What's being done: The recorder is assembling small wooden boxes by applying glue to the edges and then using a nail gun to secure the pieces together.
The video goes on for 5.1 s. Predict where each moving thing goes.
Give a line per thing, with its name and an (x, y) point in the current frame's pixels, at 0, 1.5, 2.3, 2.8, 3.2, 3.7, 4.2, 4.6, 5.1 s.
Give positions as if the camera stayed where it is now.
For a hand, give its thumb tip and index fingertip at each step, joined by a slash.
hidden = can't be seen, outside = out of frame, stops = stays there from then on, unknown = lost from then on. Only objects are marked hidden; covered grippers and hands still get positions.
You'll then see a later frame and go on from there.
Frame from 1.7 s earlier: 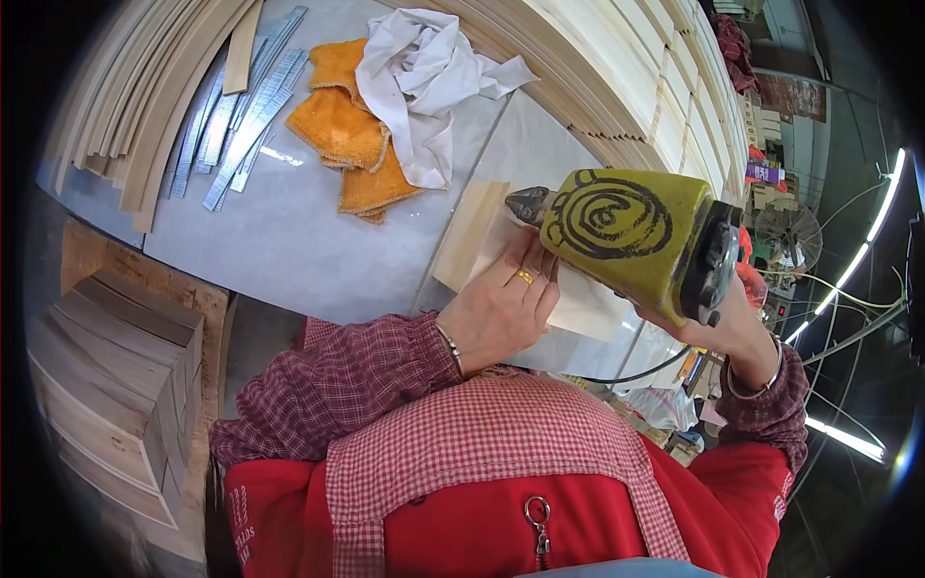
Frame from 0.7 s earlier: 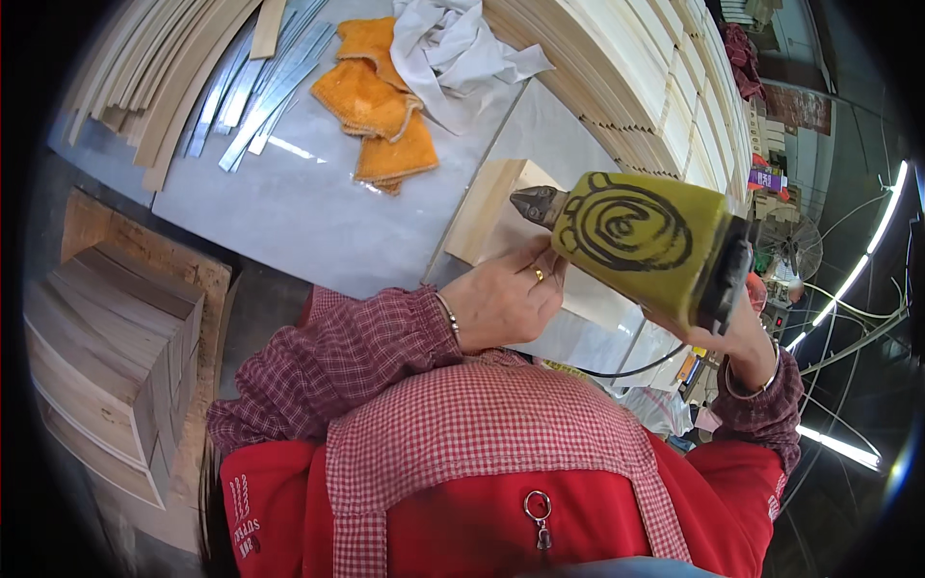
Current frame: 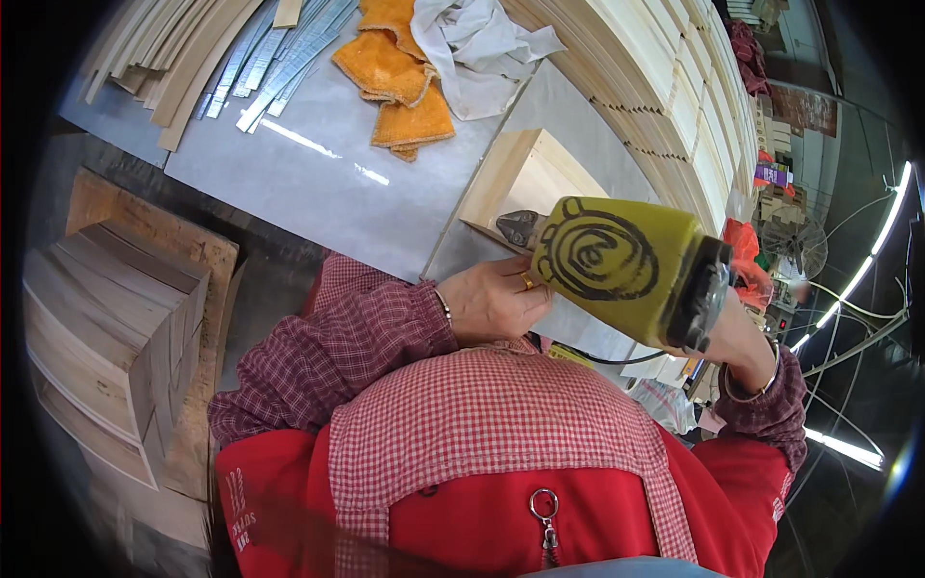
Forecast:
yellow-green nail gun: (622, 267) (672, 314) (669, 315) (697, 362) (676, 336) (672, 328) (676, 329) (692, 336) (682, 339)
wooden box with bottom panel: (543, 202) (575, 237) (606, 253) (595, 246) (584, 243) stops
left hand: (533, 305)/(547, 294) (540, 278)/(610, 221) (573, 293)/(630, 239) (580, 295)/(633, 240) (588, 305)/(631, 242) (591, 307)/(627, 242) (592, 308)/(625, 242) (586, 308)/(629, 242) (543, 279)/(612, 223)
right hand: (638, 335)/(651, 295) (652, 323)/(669, 326) (640, 325)/(659, 326) (674, 382)/(676, 374) (670, 363)/(679, 352) (666, 355)/(679, 344) (671, 352)/(679, 333) (673, 371)/(680, 343) (661, 345)/(665, 351)

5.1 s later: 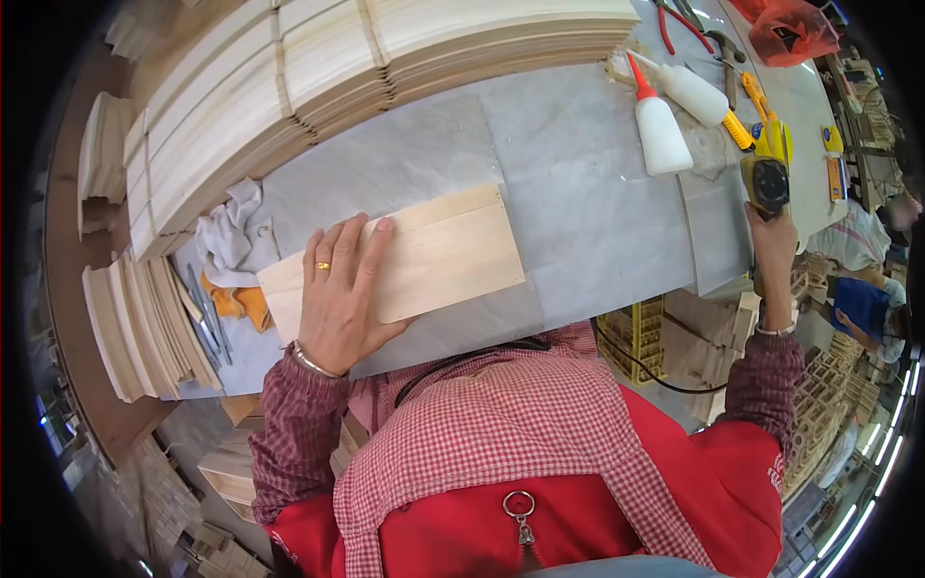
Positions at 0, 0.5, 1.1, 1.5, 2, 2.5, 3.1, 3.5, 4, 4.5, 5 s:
yellow-green nail gun: (766, 182) (728, 164) (734, 173) stops
wooden box with bottom panel: (393, 263) (359, 297) (231, 368) (225, 464) (233, 485) (231, 454) hidden hidden hidden hidden hidden
grooved wooden strip that folds into a box frame: hidden hidden (210, 26) (210, 26) (210, 26) (210, 26) (210, 26) outside outside (300, 117) (339, 193)
left hand: (411, 313)/(392, 224) (371, 328)/(320, 322) (193, 386)/(207, 319) (237, 481)/(226, 466) (242, 507)/(244, 499) (237, 473)/(241, 470) (132, 339)/(112, 322) (236, 42)/(224, 21) (245, 67)/(236, 37) (207, 219)/(195, 211) (187, 290)/(192, 280)
right hand: (748, 207)/(766, 208) (725, 189)/(754, 175) (351, 409)/(288, 328) (308, 475)/(251, 446) (377, 327)/(365, 302) (444, 304)/(434, 281) (509, 183)/(493, 170) (561, 2)/(542, 8) outside (593, 16)/(586, 22) (639, 117)/(630, 106)

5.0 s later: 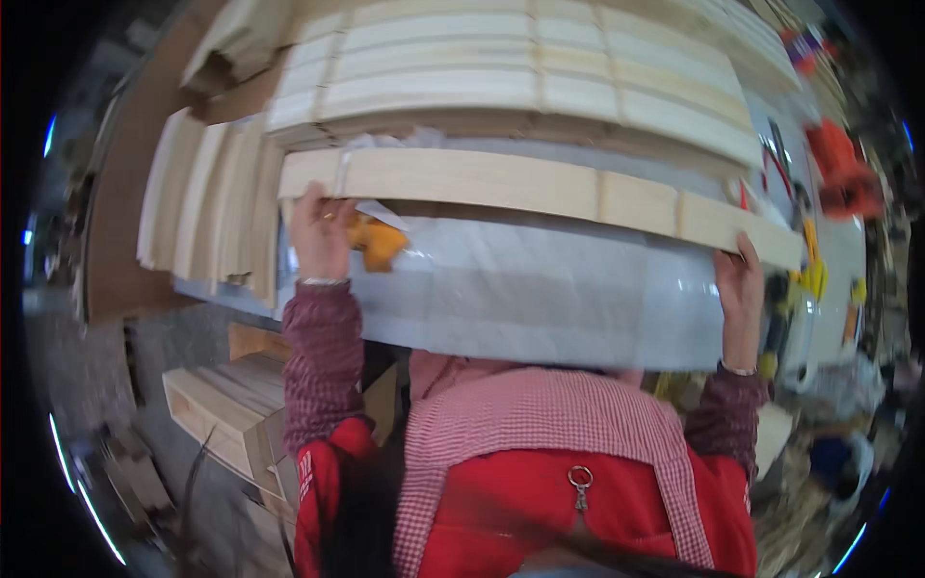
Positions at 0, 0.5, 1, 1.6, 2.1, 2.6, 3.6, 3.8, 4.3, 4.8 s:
grooved wooden strip that folds into a box frame: (546, 189) (577, 284) (583, 289) (521, 263) (527, 273) (538, 274) (545, 273) (547, 270) (537, 274) (517, 286)
left hand: (311, 189)/(319, 184) (337, 268)/(339, 261) (345, 273)/(342, 261) (431, 286)/(414, 265) (436, 293)/(421, 234) (453, 301)/(444, 239) (465, 310)/(454, 238) (467, 310)/(457, 243) (451, 304)/(441, 264) (438, 270)/(433, 278)
right hand: (742, 235)/(737, 225) (717, 293)/(711, 286) (707, 275)/(716, 250) (602, 294)/(594, 233) (567, 310)/(566, 242) (554, 309)/(550, 246) (556, 309)/(554, 245) (557, 310)/(555, 246) (555, 308)/(552, 245) (594, 294)/(596, 238)

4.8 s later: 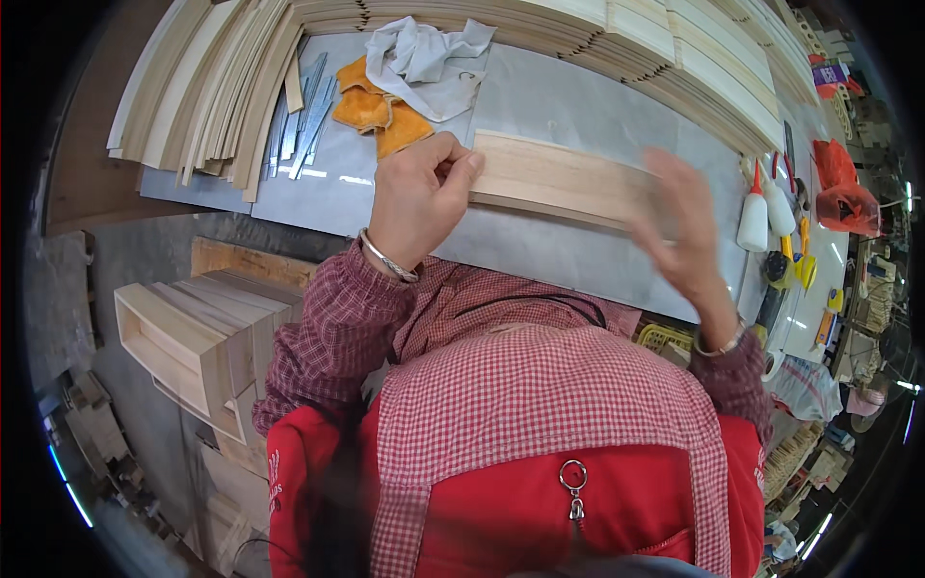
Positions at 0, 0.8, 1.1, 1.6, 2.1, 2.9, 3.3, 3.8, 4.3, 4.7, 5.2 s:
yellow-green nail gun: (776, 269) (776, 270) (801, 278) (722, 152) (618, 115) (652, 211) (641, 212) (764, 208) (816, 288) (789, 273) (770, 259)
grooved wooden strip that folds into a box frame: (571, 186) (596, 196) (596, 193) (577, 187) (553, 189) (547, 170) (546, 171) (560, 189) (582, 212) (573, 207) (559, 200)
left hand: (471, 162)/(462, 172) (487, 171)/(480, 178) (493, 168)/(486, 179) (501, 170)/(493, 179) (501, 173)/(494, 180) (506, 172)/(494, 177) (506, 171)/(494, 176) (497, 189)/(495, 172) (496, 143)/(490, 117) (492, 154)/(478, 128) (506, 175)/(489, 130)
right hand: (632, 218)/(648, 158) (768, 305)/(782, 303) (782, 307)/(784, 305) (716, 265)/(726, 252) (647, 229)/(653, 177) (681, 306)/(674, 253) (674, 303)/(664, 250) (735, 303)/(742, 289) (791, 318)/(791, 321) (769, 301)/(776, 298) (754, 258)/(767, 251)

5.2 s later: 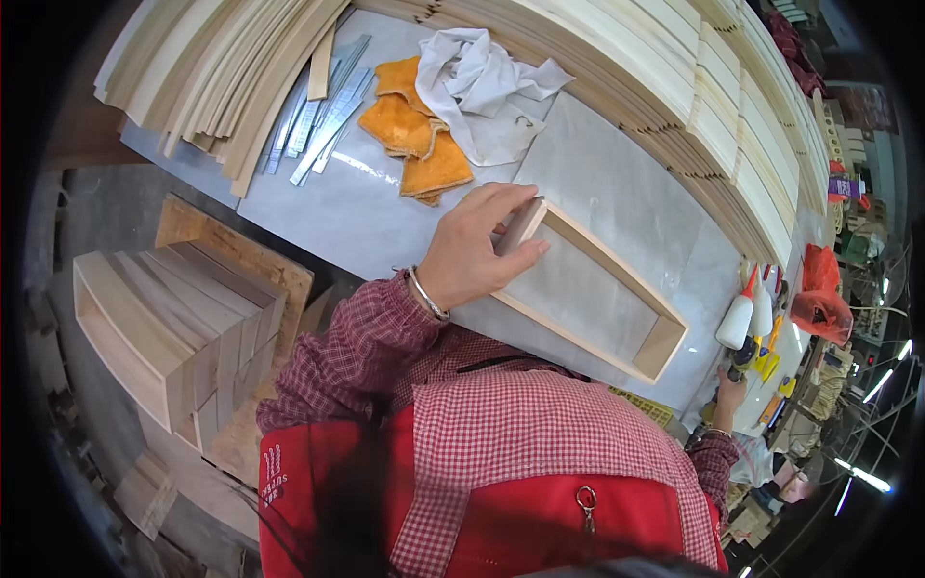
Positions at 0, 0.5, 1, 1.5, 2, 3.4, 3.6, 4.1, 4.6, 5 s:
grooved wooden strip that folds into a box frame: (585, 289) (579, 283) (581, 279) (577, 280) (665, 289) (610, 291) (595, 292) (585, 306) stops
left hand: (538, 246)/(534, 192) (539, 234)/(542, 198) (537, 227)/(546, 200) (534, 231)/(542, 197) (629, 249)/(695, 226) (567, 237)/(598, 193) (548, 256)/(574, 213) (534, 285)/(562, 267) (535, 298)/(556, 254) (575, 309)/(575, 221)
right hand: (727, 350)/(740, 345) (674, 278)/(693, 246) (569, 239)/(572, 225) (568, 242)/(569, 227) (631, 304)/(691, 201) (612, 274)/(611, 197) (590, 293)/(594, 214) (580, 324)/(573, 259) (585, 322)/(575, 259) (584, 313)/(579, 259)

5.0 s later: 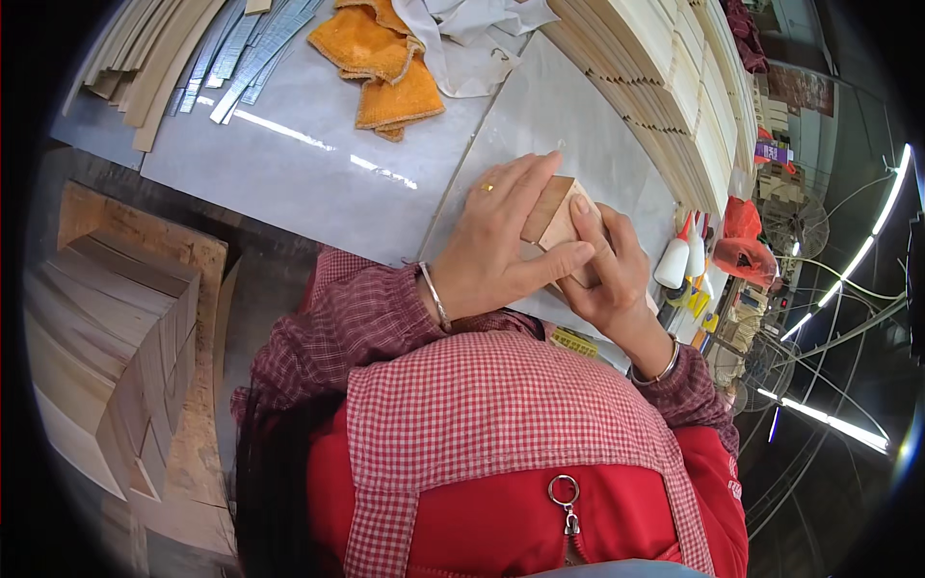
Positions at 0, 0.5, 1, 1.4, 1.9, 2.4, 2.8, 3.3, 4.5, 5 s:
yellow-green nail gun: (676, 295) (676, 295) (676, 295) (679, 298) (741, 321) (732, 320) (707, 296) (713, 287) (693, 298) (716, 295)
grooved wooden strip that folds into a box frame: (571, 246) (574, 249) (597, 267) (594, 269) (591, 263) (584, 264) stops
left hand: (561, 255)/(564, 163) (574, 251)/(559, 161) (562, 239)/(547, 154) (552, 234)/(534, 147) (560, 238)/(538, 147) (572, 249)/(550, 150) (577, 256)/(554, 152) (575, 265)/(535, 157) stops
right hand: (559, 258)/(567, 203) (559, 260)/(571, 203) (669, 298)/(695, 263) (661, 292)/(679, 265) (715, 341)/(725, 323) (690, 396)/(697, 347) (690, 404)/(695, 331) (690, 358)/(683, 326) (679, 395)/(680, 339) (684, 382)/(690, 341)

